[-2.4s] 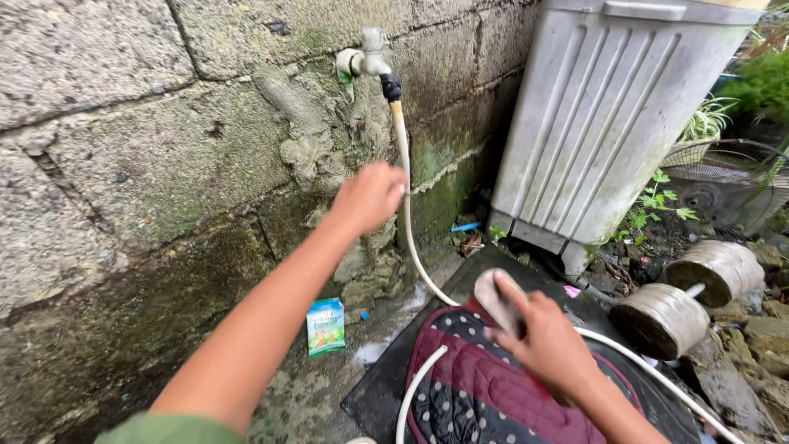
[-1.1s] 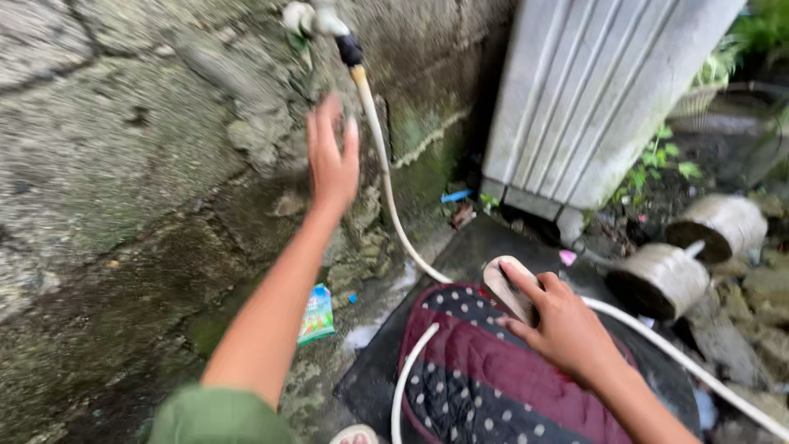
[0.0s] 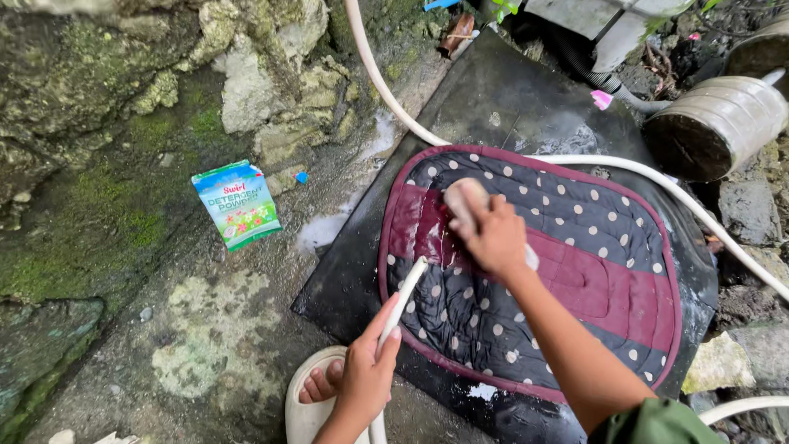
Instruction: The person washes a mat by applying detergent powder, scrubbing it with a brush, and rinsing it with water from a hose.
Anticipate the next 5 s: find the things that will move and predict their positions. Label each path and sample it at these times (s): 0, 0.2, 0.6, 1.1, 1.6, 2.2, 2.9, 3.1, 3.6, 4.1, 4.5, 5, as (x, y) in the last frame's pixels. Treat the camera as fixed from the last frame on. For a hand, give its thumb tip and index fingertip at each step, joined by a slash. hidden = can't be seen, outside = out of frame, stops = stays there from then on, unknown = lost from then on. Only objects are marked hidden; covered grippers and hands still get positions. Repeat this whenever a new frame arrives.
wooden scrub brush: (481, 218) (464, 267) (470, 290) (448, 277) (480, 176) (457, 191) (473, 375) (562, 383) (530, 378) (492, 355) (585, 358) (635, 332)
white water hose: (393, 316) (390, 328) (392, 330) (377, 301) (394, 237) (391, 246) (411, 355) (413, 360) (436, 374) (453, 389) (465, 376) (488, 336)
left hand: (396, 334)/(397, 298) (394, 345)/(395, 308) (395, 350)/(394, 312) (380, 329)/(376, 291) (391, 256)/(388, 222) (390, 270)/(390, 235) (407, 395)/(418, 330) (410, 399)/(421, 335) (429, 415)/(442, 356) (445, 425)/(468, 368) (451, 416)/(478, 360) (479, 366)/(508, 316)
right hand: (453, 231)/(459, 196) (451, 273)/(435, 236) (458, 302)/(435, 270) (442, 298)/(410, 269) (440, 189)/(452, 169) (433, 213)/(432, 177) (463, 380)/(476, 342) (516, 368)/(552, 355) (496, 374)/(529, 357) (469, 368)/(496, 339) (541, 342)/(577, 331) (589, 314)/(627, 301)

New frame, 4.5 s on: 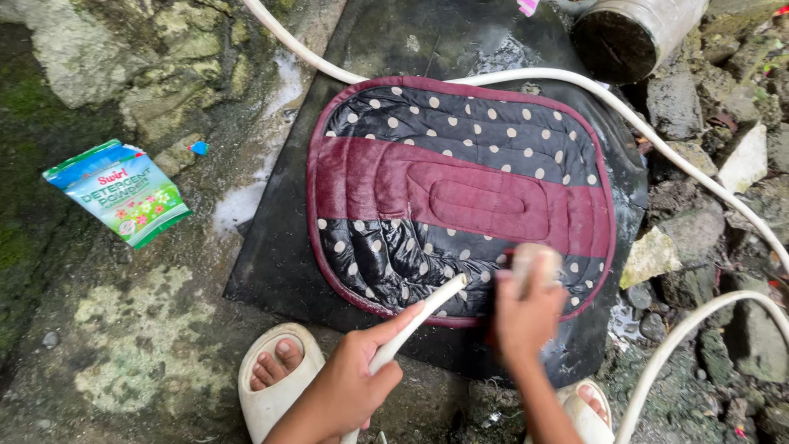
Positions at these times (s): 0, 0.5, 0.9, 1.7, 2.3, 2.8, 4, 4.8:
wooden scrub brush: (530, 286) (579, 251) (477, 215) (401, 284) stops
white water hose: (407, 327) (419, 287) (425, 286) (370, 246) (369, 260) (386, 243) (336, 256) (366, 260)
left hand: (394, 371)/(420, 307) (418, 316)/(446, 259) (423, 307)/(449, 252) (371, 260)/(375, 208) (361, 272)/(363, 221) (381, 257)/(374, 220) (385, 208)/(372, 188) outside/(305, 25)
right hand: (490, 275)/(524, 259) (536, 240)/(572, 221) (457, 230)/(469, 208) (449, 203)/(456, 173) (428, 233)/(467, 186) (425, 229)/(458, 187) (480, 249)/(505, 212) (466, 126)/(475, 122)

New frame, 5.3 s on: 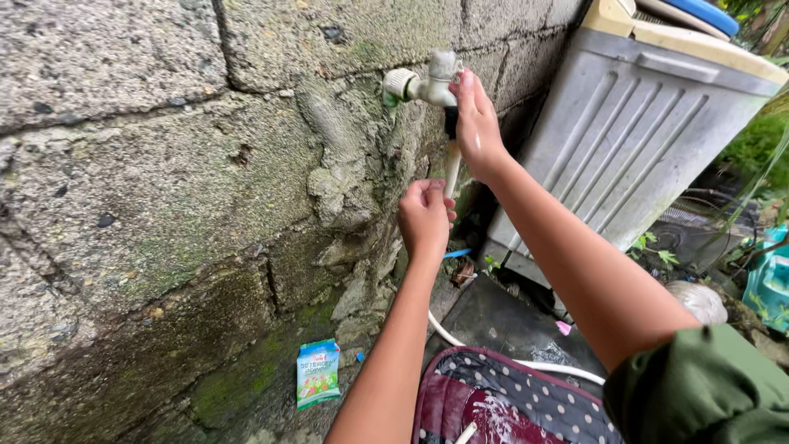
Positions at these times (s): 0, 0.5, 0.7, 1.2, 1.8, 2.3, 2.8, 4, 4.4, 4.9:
wooden scrub brush: outside outside outside outside (370, 371) (370, 371) (370, 371) (366, 371) (449, 359) (441, 406)
white water hose: (466, 434) (442, 195) (433, 437) (433, 437) (434, 389) (471, 371) (518, 362) outside (396, 430) (400, 439)
left hand: (437, 185)/(445, 186) (428, 197)/(433, 200) (425, 237)/(429, 239) outside outside/(415, 415) (439, 429)/(438, 406) (483, 414)/(480, 395) outside outside outside
right hand: (469, 79)/(452, 76) (464, 61)/(439, 76) (478, 167)/(468, 167) outside (453, 442)/(462, 408) (456, 363)/(471, 345) (516, 378)/(530, 364) (379, 392)/(375, 346) (450, 385)/(455, 348) (451, 442)/(447, 400)

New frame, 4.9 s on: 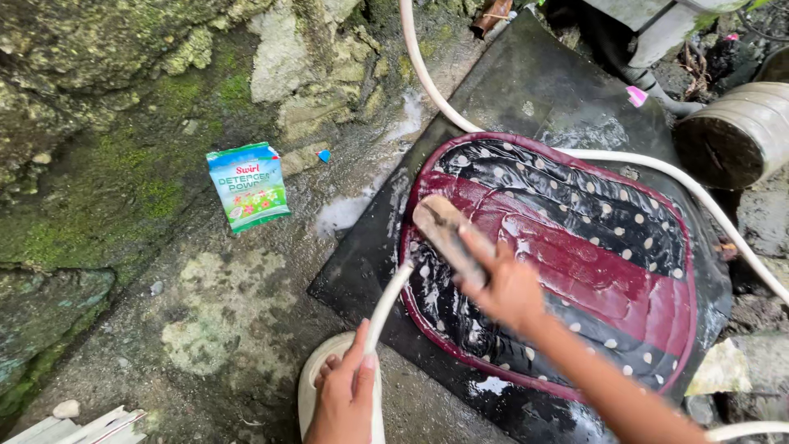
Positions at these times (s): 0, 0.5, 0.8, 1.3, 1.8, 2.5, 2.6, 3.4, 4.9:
wooden scrub brush: (454, 243) (417, 259) (543, 372) (603, 371) (521, 365) (674, 423) (634, 418) (671, 410) (541, 296)
white water hose: (380, 314) (371, 322) (401, 332) (428, 352) (469, 372) (487, 373) (500, 377) (540, 363) (522, 274)
left hand: (369, 361)/(363, 325) (361, 368)/(355, 332) (386, 361)/(387, 332) (403, 380)/(409, 347) (444, 397)/(459, 360) (459, 398)/(471, 362) (472, 397)/(484, 362) (518, 385)/(528, 349) (506, 293)/(510, 264)
right hand: (462, 286)/(463, 236) (416, 303)/(428, 258) (516, 403)/(554, 366) (560, 394)/(606, 367) (521, 408)/(544, 371) (632, 413)/(683, 421) (600, 418)/(648, 423) (649, 398)/(697, 416) (545, 314)/(582, 298)

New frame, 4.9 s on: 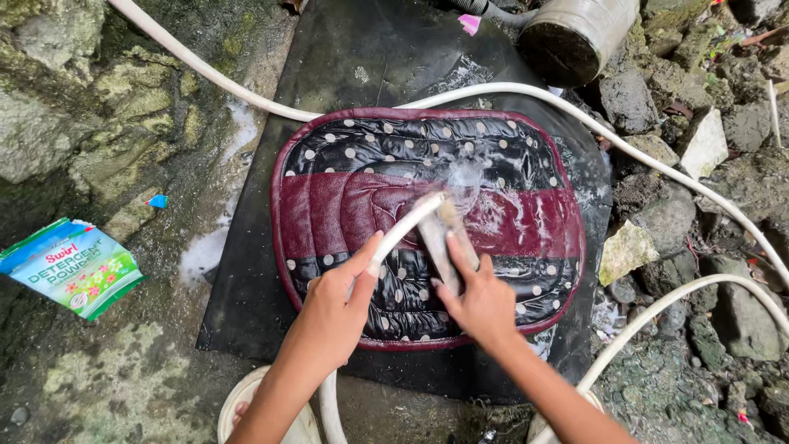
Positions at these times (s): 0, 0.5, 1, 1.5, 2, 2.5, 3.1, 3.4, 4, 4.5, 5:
wooden scrub brush: (446, 244) (448, 157) (380, 151) (416, 155) (409, 192) (500, 231) (446, 223) (474, 280) (503, 295) (424, 312) (500, 207)
white water hose: (388, 243) (345, 224) (294, 228) (260, 273) (269, 316) (286, 310) (294, 314) (295, 326) (278, 333) (295, 337) (353, 290)
left hand: (370, 271)/(374, 237) (325, 260)/(322, 227) (279, 278)/(271, 246) (254, 319)/(247, 287) (260, 368)/(256, 331) (272, 362)/(272, 324) (278, 366)/(276, 328) (282, 377)/(279, 335) (267, 381)/(264, 345) (280, 386)/(280, 352) (335, 332)/(338, 289)
right hand: (453, 262)/(484, 233) (439, 193)/(468, 155) (371, 184)/(408, 165) (403, 181)/(437, 149) (407, 225)/(429, 180) (488, 253)/(515, 216) (450, 255)/(471, 213) (460, 283)/(501, 252) (484, 299)/(525, 268) (446, 339)/(456, 291) (474, 216)/(509, 196)

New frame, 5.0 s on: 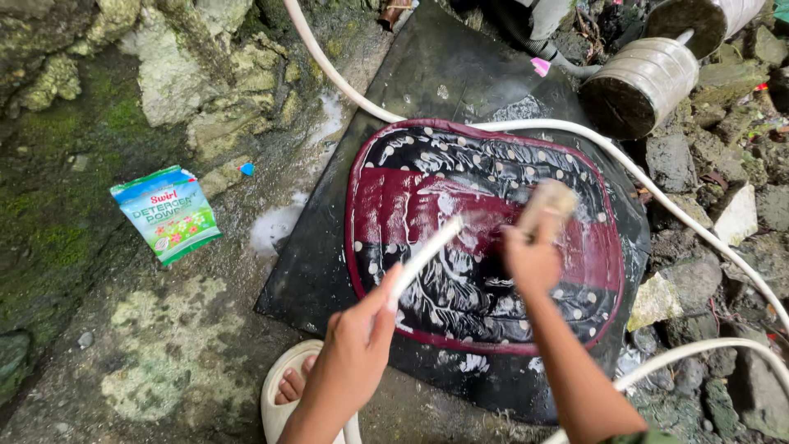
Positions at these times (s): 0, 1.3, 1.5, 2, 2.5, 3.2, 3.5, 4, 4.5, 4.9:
wooden scrub brush: (542, 220) (274, 210) (225, 193) (225, 193) (225, 193) (225, 193) (225, 193) (225, 193) (225, 193) (235, 157)
white water hose: (407, 274) (320, 256) (313, 261) (311, 278) (288, 289) (289, 288) (298, 288) (303, 292) (304, 285) (287, 287)
maroon and black polka-dot mat: (485, 234) (485, 234) (485, 234) (484, 240) (443, 251) (485, 247) (482, 251) (471, 260) (457, 246) (455, 241)
left hand: (387, 309)/(391, 271) (305, 304)/(304, 267) (300, 309)/(297, 274) (293, 329)/(289, 294) (280, 339)/(277, 305) (281, 345)/(280, 308) (288, 343)/(282, 304) (291, 346)/(286, 302) (292, 343)/(288, 307) (280, 346)/(274, 307)
right hand: (506, 231)/(539, 217) (321, 284)/(353, 221) (362, 305)/(384, 258) (366, 290)/(386, 271) (412, 100)/(398, 130) (625, 259)/(614, 261) (600, 289)/(626, 303) (411, 206)/(404, 167) (372, 198)/(355, 163) (278, 200)/(261, 148)

